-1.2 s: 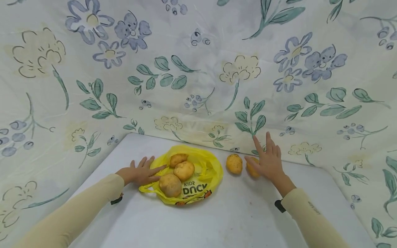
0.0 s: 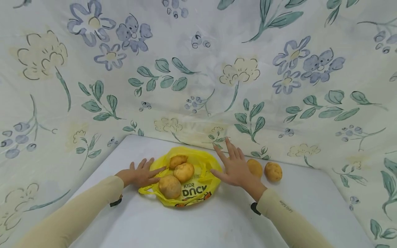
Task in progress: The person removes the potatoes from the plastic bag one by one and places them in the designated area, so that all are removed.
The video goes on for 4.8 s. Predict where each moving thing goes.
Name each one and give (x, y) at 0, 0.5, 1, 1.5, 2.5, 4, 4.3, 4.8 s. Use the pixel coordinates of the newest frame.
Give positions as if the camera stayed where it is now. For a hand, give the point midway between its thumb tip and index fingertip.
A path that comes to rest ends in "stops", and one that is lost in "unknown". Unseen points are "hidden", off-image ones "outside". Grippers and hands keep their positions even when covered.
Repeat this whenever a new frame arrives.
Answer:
large brownish potato: (170, 187) (170, 187) (170, 187) (170, 187) (167, 188) (170, 196) (171, 194) (176, 187)

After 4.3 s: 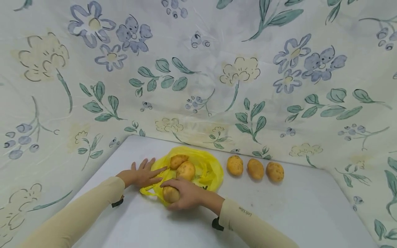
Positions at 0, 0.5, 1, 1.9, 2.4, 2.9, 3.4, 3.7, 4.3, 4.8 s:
large brownish potato: (172, 194) (177, 187) (193, 184) (217, 177) (228, 179) (230, 185) stops
right hand: (155, 197) (160, 189) (174, 184) (199, 175) (210, 178) (213, 185) stops

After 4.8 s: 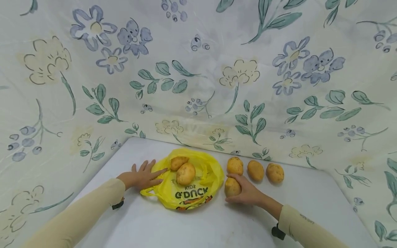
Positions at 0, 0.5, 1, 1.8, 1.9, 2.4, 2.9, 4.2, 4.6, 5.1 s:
right hand: (216, 185) (217, 184) (229, 175) (236, 165) (236, 164) (219, 156) (192, 154) (170, 167) (173, 169) (172, 172)

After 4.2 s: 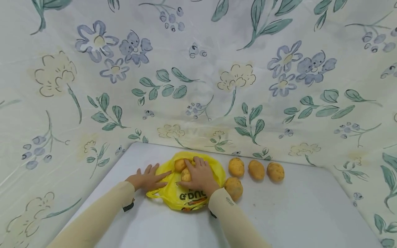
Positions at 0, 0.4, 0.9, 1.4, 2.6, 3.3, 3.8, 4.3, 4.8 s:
pale yellow potato: (187, 175) (188, 174) (187, 176) (187, 177) (219, 171) (244, 165) (258, 173) (262, 185) (261, 188)
right hand: (173, 169) (176, 171) (175, 174) (174, 176) (203, 171) (227, 164) (242, 172) (247, 182) (247, 186)

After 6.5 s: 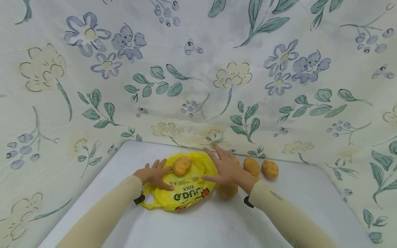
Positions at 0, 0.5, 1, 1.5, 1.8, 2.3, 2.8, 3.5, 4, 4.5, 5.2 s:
small golden potato: (182, 165) (182, 165) (182, 165) (181, 167) (182, 169) (186, 168) (183, 172) (179, 178) (178, 171) (182, 167) (224, 159)

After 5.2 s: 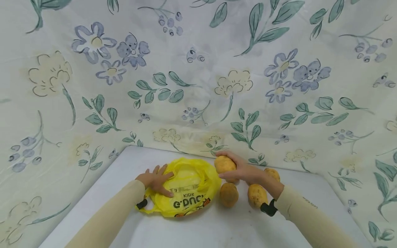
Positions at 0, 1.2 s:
small golden potato: (225, 165) (283, 182)
right hand: (207, 163) (265, 176)

